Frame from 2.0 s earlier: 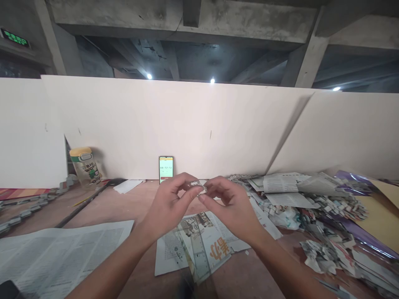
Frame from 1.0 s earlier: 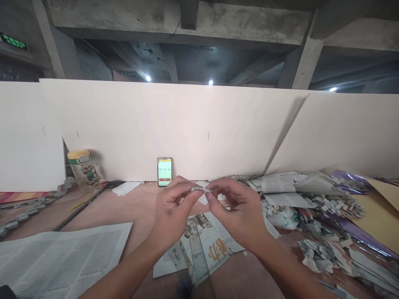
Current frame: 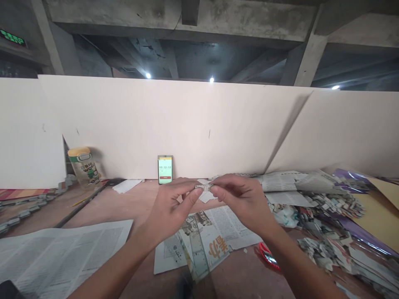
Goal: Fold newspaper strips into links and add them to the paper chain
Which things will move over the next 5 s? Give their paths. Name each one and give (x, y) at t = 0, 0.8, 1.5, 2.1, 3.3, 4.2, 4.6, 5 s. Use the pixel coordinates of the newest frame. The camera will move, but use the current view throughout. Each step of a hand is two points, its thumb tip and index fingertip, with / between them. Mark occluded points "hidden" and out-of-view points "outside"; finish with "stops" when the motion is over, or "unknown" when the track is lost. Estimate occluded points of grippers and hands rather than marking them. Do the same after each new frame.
small folded newspaper link: (205, 188) (204, 193) (201, 194) (196, 209) hidden hidden hidden (190, 237)
zigzag newspaper chain: hidden (231, 177) (231, 177) (231, 177) (231, 177) (195, 224) (212, 212) (240, 216)
left hand: (203, 190)/(204, 205) (202, 193)/(201, 210) (200, 193)/(196, 209) (194, 209)/(192, 222) (206, 270)/(215, 269) (202, 273)/(207, 279) (203, 276)/(205, 281) (187, 239)/(187, 248)
right hand: (212, 188)/(209, 187) (210, 193)/(205, 196) (204, 196)/(201, 200) (229, 204)/(220, 197) (220, 215)/(217, 207) (245, 230)/(230, 219) (251, 221)/(240, 203) (172, 215)/(174, 210)

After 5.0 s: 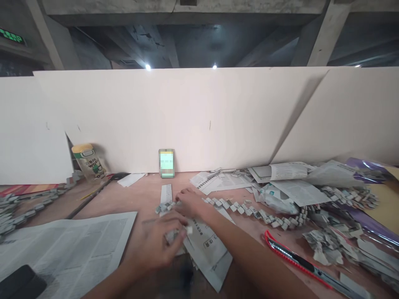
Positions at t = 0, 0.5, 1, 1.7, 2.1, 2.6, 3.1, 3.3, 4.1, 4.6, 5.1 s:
small folded newspaper link: (189, 229) (192, 167) (195, 170) (199, 164) (207, 159) (207, 162) (199, 166) (197, 165) (185, 159) (198, 166) (204, 163)
zigzag newspaper chain: (240, 208) (235, 197) (234, 205) (230, 207) (224, 216) (218, 244) (218, 242) (218, 241) (186, 201) (223, 246) (222, 244)
left hand: (186, 231)/(186, 239) (191, 169)/(191, 180) (200, 175)/(201, 170) (193, 162)/(199, 158) (193, 162)/(193, 160) (191, 159)/(195, 169) (193, 160)/(192, 168) (192, 160)/(191, 169) (181, 155)/(181, 165) (192, 161)/(190, 171) (188, 159)/(195, 161)
right hand: (173, 207)/(176, 202) (199, 176)/(200, 172) (207, 172)/(203, 173) (205, 166)/(206, 168) (210, 157)/(212, 160) (200, 164)/(204, 159) (201, 172)/(194, 164) (207, 164)/(200, 163) (154, 274)/(136, 229) (202, 182)/(195, 161) (208, 168)/(201, 162)

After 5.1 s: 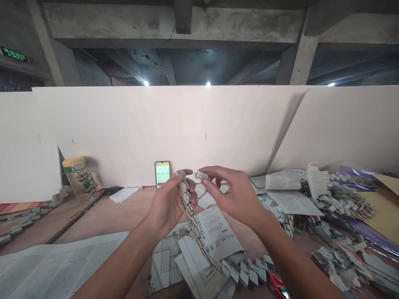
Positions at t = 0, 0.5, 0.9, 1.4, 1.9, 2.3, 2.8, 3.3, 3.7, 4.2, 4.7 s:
small folded newspaper link: (201, 175) (199, 180) (200, 179) (195, 190) (196, 189) (196, 189) (196, 186) (196, 187) (196, 188) (194, 187) (194, 183)
left hand: (185, 172)/(193, 173) (184, 174)/(197, 178) (182, 173)/(197, 180) (186, 177)/(198, 182) (186, 175)/(199, 181) (186, 176)/(200, 181) (186, 174)/(202, 173) (188, 174)/(204, 168) (189, 176)/(206, 171) (188, 176)/(206, 175) (191, 178)/(207, 175)
right hand: (206, 181)/(198, 174) (202, 188)/(200, 187) (202, 183)/(198, 178) (201, 192)/(190, 186) (201, 189)/(191, 184) (201, 189)/(190, 185) (201, 187)/(196, 192) (202, 185)/(198, 191) (202, 187)/(197, 190) (200, 186)/(196, 183) (199, 189)/(197, 195)

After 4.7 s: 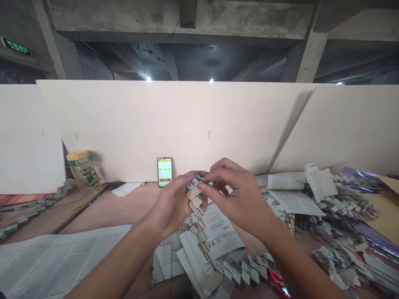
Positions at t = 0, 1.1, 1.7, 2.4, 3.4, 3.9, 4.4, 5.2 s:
small folded newspaper link: (199, 179) (196, 178) (201, 182) (200, 182) (196, 180) (197, 184) (195, 181) (190, 176)
zigzag newspaper chain: (223, 268) (221, 267) (224, 269) (222, 269) (225, 262) (225, 264) (222, 264) (222, 259)
left hand: (196, 174)/(211, 172) (195, 172)/(212, 172) (201, 177)/(217, 179) (200, 180)/(206, 195) (195, 178)/(201, 181) (194, 174)/(202, 187) (192, 170)/(201, 183) (185, 167)/(200, 172)
right hand: (204, 186)/(202, 191) (202, 182)/(199, 186) (204, 186)/(204, 194) (202, 188)/(202, 197) (209, 182)/(202, 184) (209, 188)/(203, 194) (202, 184)/(198, 184) (201, 180)/(198, 178)

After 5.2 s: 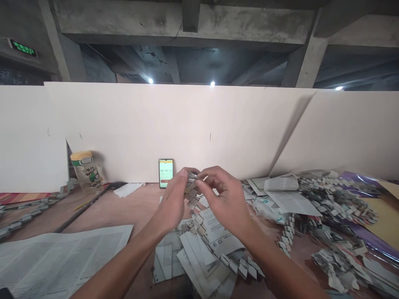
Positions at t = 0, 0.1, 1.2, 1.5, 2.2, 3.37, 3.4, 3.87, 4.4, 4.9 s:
zigzag newspaper chain: (223, 257) (221, 253) (223, 252) (225, 260) (222, 259) (223, 266) (224, 266) (226, 263) (222, 271) (225, 288)
left hand: (188, 168)/(202, 173) (192, 172)/(201, 168) (197, 181)/(200, 166) (197, 180)/(208, 173) (188, 176)/(204, 169) (193, 177)/(206, 171) (194, 177)/(208, 171) (190, 170)/(204, 166) (196, 175)/(198, 182) (205, 184)/(211, 191)
right hand: (203, 182)/(200, 179) (202, 181)/(200, 176) (203, 178)/(203, 181) (207, 181)/(201, 184) (202, 180)/(200, 186) (203, 185)/(200, 187) (203, 186)/(202, 187) (198, 185)/(194, 177) (196, 189)/(202, 190) (204, 177)/(205, 190)

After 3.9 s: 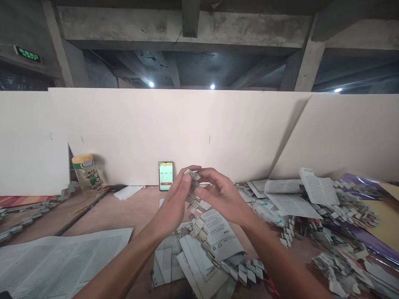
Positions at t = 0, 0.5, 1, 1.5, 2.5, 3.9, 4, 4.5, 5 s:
zigzag newspaper chain: (223, 265) (219, 273) (222, 291) outside outside outside outside outside outside
stack of cut newspaper sheets: (209, 251) (209, 251) (209, 251) (209, 251) (208, 259) (216, 246) stops
left hand: (188, 173)/(202, 169) (194, 178)/(197, 185) (203, 187)/(209, 194) (194, 223)/(198, 222) (152, 256)/(150, 259) (153, 256)/(152, 262) (153, 256)/(151, 262) (155, 259)/(154, 266) (156, 261)/(154, 268)
right hand: (196, 188)/(193, 180) (194, 191)/(200, 193) (202, 180)/(203, 193) (202, 223)/(192, 231) (232, 244)/(225, 237) unknown

